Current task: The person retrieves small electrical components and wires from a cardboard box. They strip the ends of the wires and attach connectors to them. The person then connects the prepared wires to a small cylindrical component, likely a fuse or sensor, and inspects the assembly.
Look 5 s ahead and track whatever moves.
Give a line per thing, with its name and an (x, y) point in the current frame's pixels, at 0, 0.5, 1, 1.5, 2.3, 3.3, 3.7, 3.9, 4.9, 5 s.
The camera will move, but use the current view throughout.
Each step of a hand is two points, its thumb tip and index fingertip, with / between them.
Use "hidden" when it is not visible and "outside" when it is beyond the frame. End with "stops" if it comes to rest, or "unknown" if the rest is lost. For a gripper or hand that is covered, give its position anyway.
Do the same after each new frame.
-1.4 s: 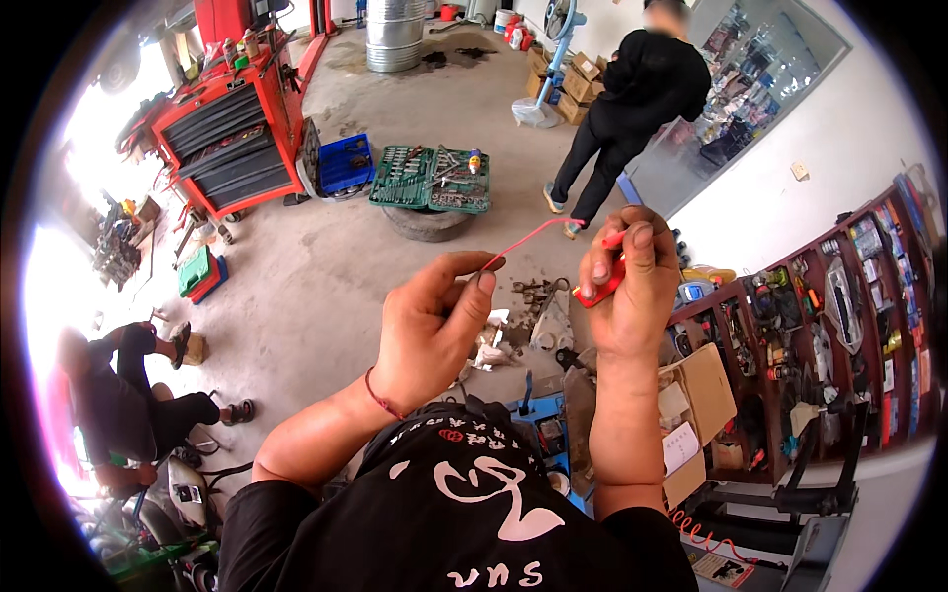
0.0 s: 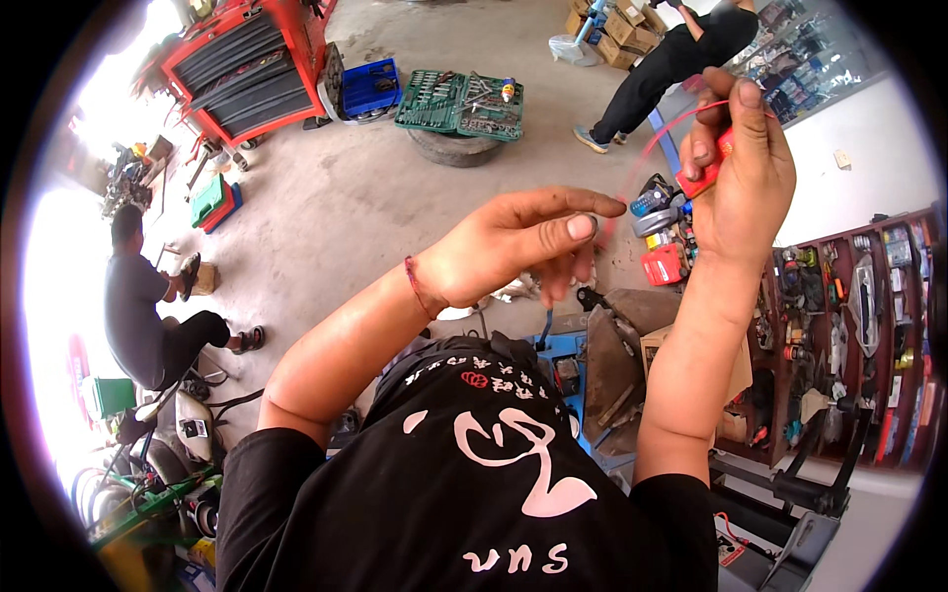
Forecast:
red wire with sleeved connector: (659, 133) (602, 96) (655, 123) (690, 130) (715, 197) (762, 237) (750, 250) (759, 240) (737, 243) (760, 241)
small metal electrical component: hidden (528, 288) (526, 239) (551, 243) (592, 242) (618, 253) (623, 261) (623, 264) (620, 250) (622, 254)
small red hand tool: (707, 167) (705, 143) (743, 163) (764, 166) (689, 225) (706, 251) (704, 262) (703, 260) (680, 266) (687, 267)
left hand: (588, 219)/(613, 220) (559, 218)/(588, 249) (549, 171)/(602, 199) (578, 200)/(621, 207) (573, 258)/(588, 220) (596, 256)/(605, 239) (605, 281)/(614, 238) (602, 284)/(614, 240) (599, 268)/(615, 234) (603, 275)/(619, 235)
right hand: (754, 89)/(707, 75) (739, 40)/(694, 56) (787, 93)/(743, 77) (822, 120)/(765, 77) (656, 227)/(640, 206) (683, 274)/(667, 231) (669, 276)/(658, 238) (674, 270)/(658, 240) (649, 275)/(634, 243) (680, 279)/(648, 246)

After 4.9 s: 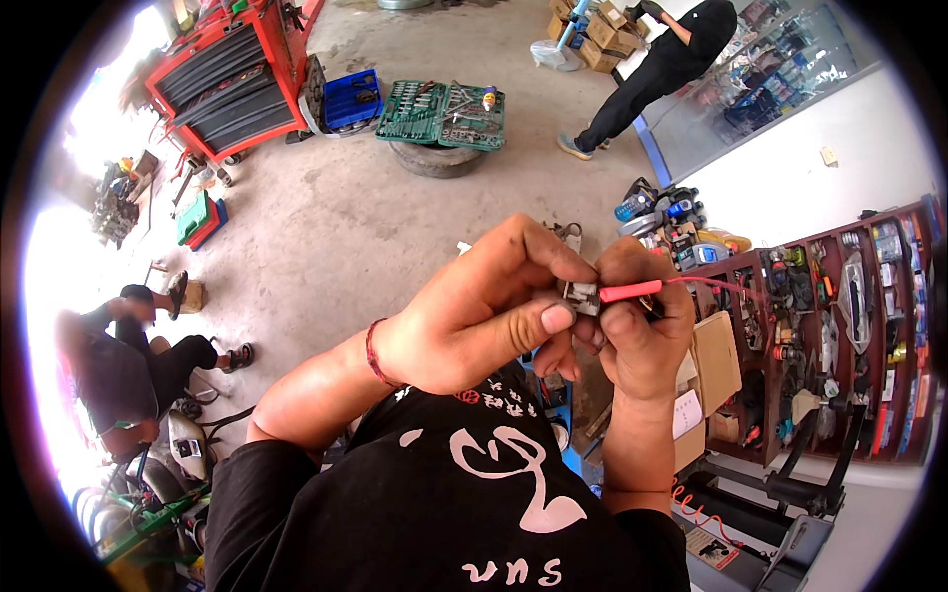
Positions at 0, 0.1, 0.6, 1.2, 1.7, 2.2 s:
red wire with sleeved connector: (711, 281) (736, 280) (702, 290) (698, 294) (746, 211) (729, 197)
small metal electrical component: (581, 297) (582, 303) (582, 306) (569, 294) (581, 286) (580, 272)
left hand: (557, 320)/(577, 279) (562, 328)/(580, 281) (560, 330)/(577, 285) (543, 302)/(568, 284) (544, 265)/(581, 270) (556, 270)/(574, 256)
right hand: (614, 320)/(601, 282) (646, 327)/(615, 285) (598, 316)/(606, 288) (589, 313)/(592, 281) (627, 293)/(613, 263) (642, 264)/(620, 245)

